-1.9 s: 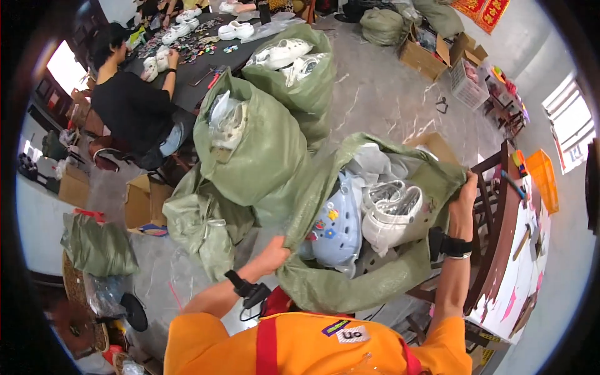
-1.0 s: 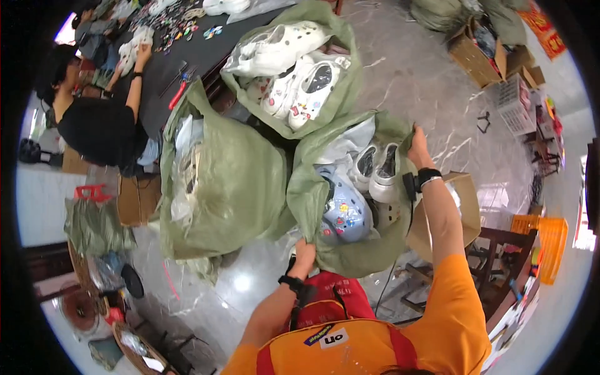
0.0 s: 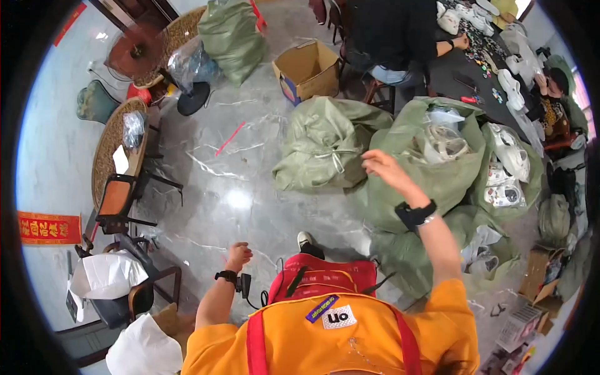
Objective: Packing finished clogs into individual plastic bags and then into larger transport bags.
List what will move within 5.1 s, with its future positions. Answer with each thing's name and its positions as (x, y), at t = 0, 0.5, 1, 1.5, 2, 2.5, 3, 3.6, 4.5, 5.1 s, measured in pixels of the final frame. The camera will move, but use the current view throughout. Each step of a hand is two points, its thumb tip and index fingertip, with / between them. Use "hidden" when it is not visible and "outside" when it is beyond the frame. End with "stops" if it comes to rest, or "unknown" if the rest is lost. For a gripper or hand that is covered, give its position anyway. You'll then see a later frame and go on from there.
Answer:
pale green woven sack of pink, white and teal clogs: (323, 145) (323, 145) (327, 141) (322, 129) (327, 131) (329, 126) (314, 135) (325, 154) (342, 156) (331, 148)
left hand: (249, 248)/(250, 245) (245, 201)/(249, 200) (272, 166)/(274, 150) (309, 124)/(314, 129) (301, 93)/(308, 95) (302, 44)/(308, 46) (297, 39)/(301, 35) (316, 117)/(317, 115) (349, 105)/(341, 112) (233, 173)/(223, 178)
right hand: (368, 163)/(364, 157) (330, 170)/(331, 174) (337, 154)/(335, 163) (342, 125)/(343, 127) (347, 133)/(349, 134) (380, 123)/(389, 113) (315, 111)/(320, 116) (342, 97)/(339, 102) (401, 177)/(422, 160) (372, 144)/(384, 121)

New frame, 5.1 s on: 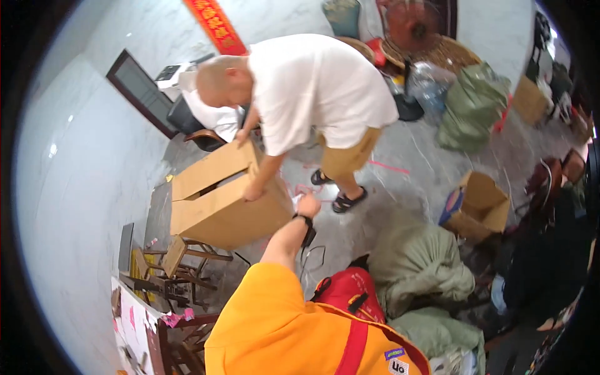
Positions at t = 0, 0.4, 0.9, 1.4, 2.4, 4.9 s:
pale green woven sack of pink, white and teal clogs: (417, 262) (417, 262) (417, 262) (417, 262) (365, 270) (337, 240)
left hand: (317, 201)/(310, 193) (282, 271)/(283, 263) (285, 257)/(291, 252) (256, 255)/(261, 253) (316, 275)/(317, 276) (342, 182)/(346, 176)
right hand: (406, 315)/(435, 317) (403, 339)/(430, 343) (381, 368)/outside (366, 301)/(383, 308) (358, 301)/(379, 293) (326, 309)/(338, 311)

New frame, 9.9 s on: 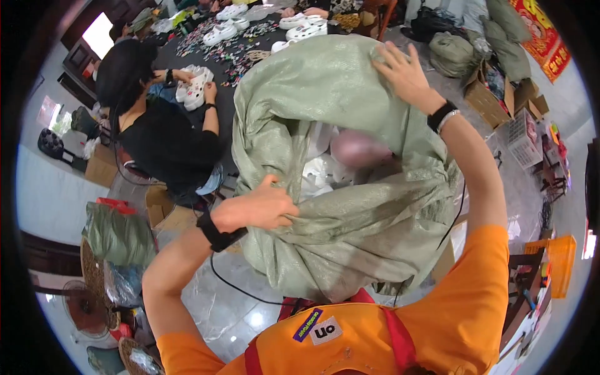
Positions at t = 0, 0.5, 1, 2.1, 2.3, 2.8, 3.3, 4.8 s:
pale green woven sack of pink, white and teal clogs: (342, 169) (344, 162) (344, 167) (325, 148) (338, 155) (343, 168) (330, 183) (95, 200)
left hand: (288, 224)/(286, 219) (259, 227)/(275, 211) (278, 244)/(298, 221) (271, 212)/(259, 197) (290, 210)/(289, 203) (269, 197)/(263, 179) (290, 191)/(286, 163) (115, 272)/(117, 269)
right hand: (395, 80)/(374, 64) (414, 70)/(403, 61) (369, 137)/(367, 123) (324, 213)/(313, 189) (295, 217)/(302, 200) (295, 227)/(299, 207) (318, 199)/(308, 182) (101, 218)/(103, 218)

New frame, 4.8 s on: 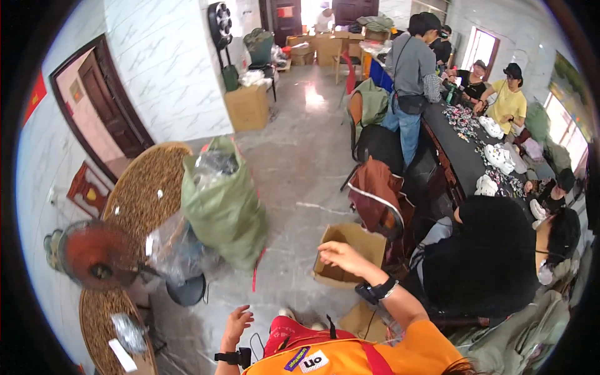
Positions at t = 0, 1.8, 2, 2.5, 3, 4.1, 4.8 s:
left hand: (250, 315)/(249, 307) (300, 65)/(301, 67) (318, 61)/(321, 63) (270, 76)/(269, 78) (319, 52)/(320, 53) (360, 25)/(361, 23) (377, 22)/(377, 16)
right hand: (323, 254)/(319, 251) (326, 81)/(326, 84) (338, 73)/(339, 76) (323, 49)/(323, 51) (336, 48)/(337, 51) (361, 41)/(361, 44) (375, 45)/(374, 46)

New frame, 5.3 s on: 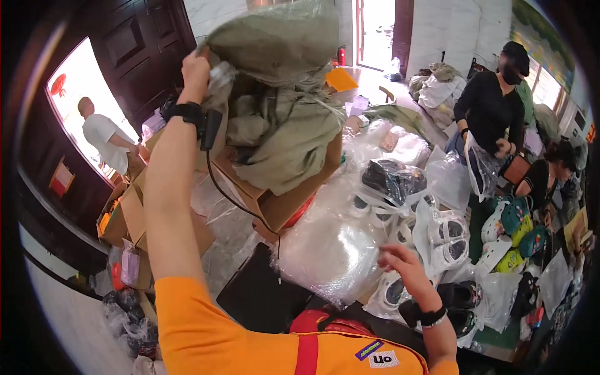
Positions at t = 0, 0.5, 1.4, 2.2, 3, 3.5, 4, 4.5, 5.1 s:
empty grey-green woven sack with orange tag: (267, 47) (117, 94) (120, 292) outside outside outside outside outside outside
right hand: (389, 255)/(383, 249) (279, 193)/(274, 152) (277, 309)/(265, 273) outside/(393, 362) outside outside outside outside outside

